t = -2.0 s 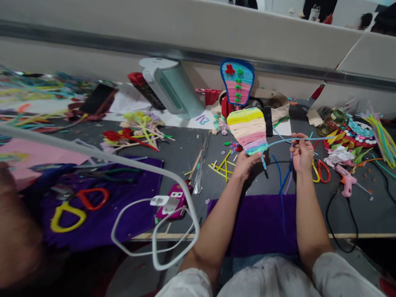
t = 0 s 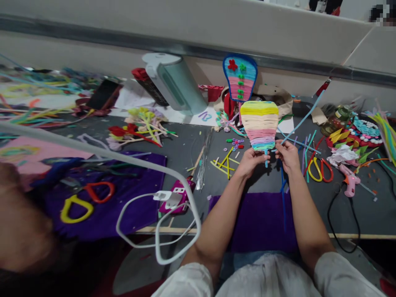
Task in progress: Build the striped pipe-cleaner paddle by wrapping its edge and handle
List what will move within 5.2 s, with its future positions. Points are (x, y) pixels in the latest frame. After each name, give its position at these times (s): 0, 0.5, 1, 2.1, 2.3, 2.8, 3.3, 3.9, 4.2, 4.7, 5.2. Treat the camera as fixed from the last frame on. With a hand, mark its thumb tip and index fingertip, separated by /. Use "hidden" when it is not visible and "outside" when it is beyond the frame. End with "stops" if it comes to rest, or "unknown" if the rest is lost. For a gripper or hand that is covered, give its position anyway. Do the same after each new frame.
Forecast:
striped pipe-cleaner paddle: (260, 125) (257, 124) (253, 120) (256, 118) (254, 118) (254, 117) (252, 117) (247, 124) (244, 126) stops
light blue pipe cleaner: (296, 130) (296, 138) (292, 141) (285, 138) (286, 137) (284, 138) (287, 135) (285, 139) (289, 136) (288, 128) (287, 135)
left hand: (270, 158)/(267, 152) (268, 159)/(262, 149) (268, 155)/(264, 147) (261, 152)/(257, 148) (260, 149)/(256, 147) (261, 150)/(257, 147) (262, 151)/(257, 147) (267, 154)/(263, 147) stops
right hand: (276, 144)/(277, 143) (283, 141)/(285, 141) (283, 142)/(283, 141) (268, 147)/(270, 147) (267, 149)/(268, 148) (268, 150)/(268, 150) (269, 148)/(270, 147) (271, 146)/(273, 147) (270, 146)/(273, 146) (269, 147)/(272, 147) (272, 147)/(274, 146)

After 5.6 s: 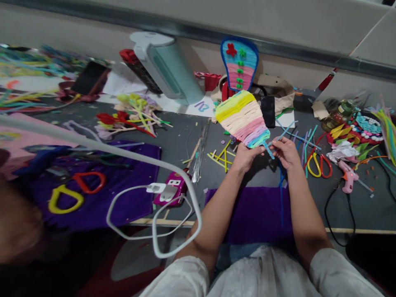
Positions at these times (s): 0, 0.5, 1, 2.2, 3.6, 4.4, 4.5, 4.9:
striped pipe-cleaner paddle: (243, 118) (236, 119) (240, 132) (257, 131) (243, 119) stops
light blue pipe cleaner: (284, 134) (277, 137) (272, 128) (278, 144) (300, 130) (293, 131) (290, 131) (298, 134)
left hand: (266, 149)/(263, 140) (263, 147)/(258, 139) (261, 146)/(257, 137) (267, 154)/(269, 146) (265, 146)/(263, 143) stops
right hand: (272, 142)/(274, 141) (267, 142)/(268, 143) (272, 137)/(274, 138) (270, 139)/(271, 142) (285, 135)/(288, 133) (286, 134)/(286, 133) (281, 136)/(281, 135) (269, 142)/(270, 144)

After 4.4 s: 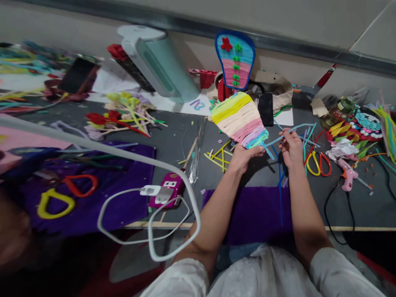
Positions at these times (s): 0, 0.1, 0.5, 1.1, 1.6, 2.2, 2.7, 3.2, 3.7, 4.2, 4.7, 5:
striped pipe-cleaner paddle: (240, 120) (240, 120) (239, 119) (237, 120) (233, 120) (225, 119) (224, 118) (218, 121) (209, 134) (218, 139) (221, 133) (217, 130)
light blue pipe cleaner: (291, 130) (289, 130) (297, 133) (291, 131) (283, 134) (277, 138) (275, 139) (274, 139) (294, 174) (267, 184) stops
left hand: (264, 148)/(261, 142) (264, 147)/(261, 141) (265, 149)/(261, 140) (264, 147)/(260, 137) (262, 146)/(257, 138) (259, 142)/(252, 139) (259, 144)/(254, 138) (257, 143)/(251, 135) (254, 139)/(242, 129) (252, 140)/(244, 133) (252, 140)/(253, 138) (252, 137)/(250, 137)
right hand: (285, 132)/(285, 131) (280, 134)/(280, 133) (268, 141)/(268, 143) (267, 143)/(267, 142) (265, 140)/(265, 143) (260, 140)/(260, 143) (262, 140)/(260, 140) (258, 143)/(259, 142) (254, 145)/(252, 145) (256, 147)/(254, 145) (260, 145)/(258, 146) (260, 146)/(257, 146)

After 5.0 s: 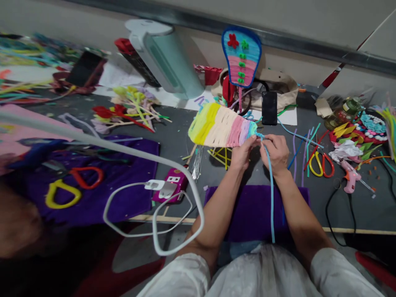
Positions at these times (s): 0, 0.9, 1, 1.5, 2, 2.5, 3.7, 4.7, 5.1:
striped pipe-cleaner paddle: (222, 127) (228, 121) (229, 120) (230, 123) (230, 125) (232, 122) (228, 121) (233, 121) (230, 124)
light blue pipe cleaner: (272, 181) (321, 145) (313, 139) (328, 144) (323, 153) (285, 201) (317, 164) (282, 136) (283, 138)
left hand: (257, 136)/(254, 135) (262, 140)/(258, 135) (262, 140)/(259, 136) (263, 143)/(259, 137) (263, 141)/(261, 142) (262, 142)/(258, 137) (261, 140)/(256, 134) (262, 142)/(257, 136) (260, 138)/(255, 136)
right hand: (263, 144)/(260, 145) (270, 139)/(270, 142) (270, 139)/(270, 142) (269, 138)/(269, 140) (268, 139)/(268, 140) (265, 145)/(263, 144) (265, 139)/(265, 141) stops

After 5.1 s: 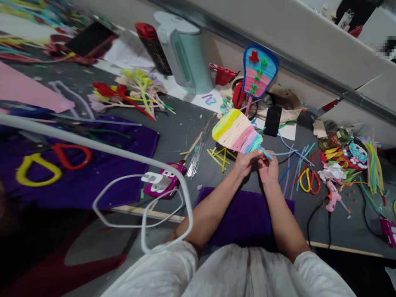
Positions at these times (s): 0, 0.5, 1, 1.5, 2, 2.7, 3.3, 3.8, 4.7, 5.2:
striped pipe-cleaner paddle: (237, 133) (223, 128) (242, 130) (229, 134) (226, 128) (235, 131) (221, 131) (236, 127) (218, 135) (232, 129)
light blue pipe cleaner: (282, 154) (276, 189) (297, 152) (298, 173) (288, 177) (276, 148) (270, 181) (287, 147) (282, 179) (281, 147)
left hand: (263, 151)/(258, 148) (259, 148)/(251, 142) (264, 155)/(260, 146) (259, 147)/(255, 145) (259, 148)/(253, 145) (261, 151)/(259, 148) (257, 147)/(251, 145) (262, 153)/(259, 149) (256, 146)/(251, 145) (261, 151)/(257, 147)

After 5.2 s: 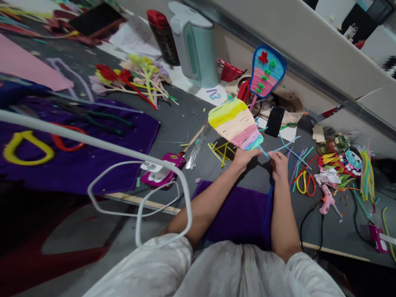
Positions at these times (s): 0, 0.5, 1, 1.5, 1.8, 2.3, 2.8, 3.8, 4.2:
striped pipe-cleaner paddle: (236, 125) (235, 134) (228, 135) (215, 128) (232, 133) (234, 127) (237, 121) (215, 124) (233, 122)
light blue pipe cleaner: (282, 148) (274, 151) (281, 164) (272, 149) (268, 151) (261, 159) stops
left hand: (262, 150)/(258, 146) (261, 148)/(259, 148) (256, 143)/(254, 143) (254, 140)/(249, 139) (259, 146)/(256, 146) unknown
right hand: (269, 153)/(271, 157) (269, 152)/(270, 154) (269, 151)/(267, 150) (271, 154)/(270, 149) (272, 156)/(269, 151) (259, 158)/(256, 158) (269, 160)/(266, 159) (260, 159)/(257, 160) (268, 158)/(264, 159)

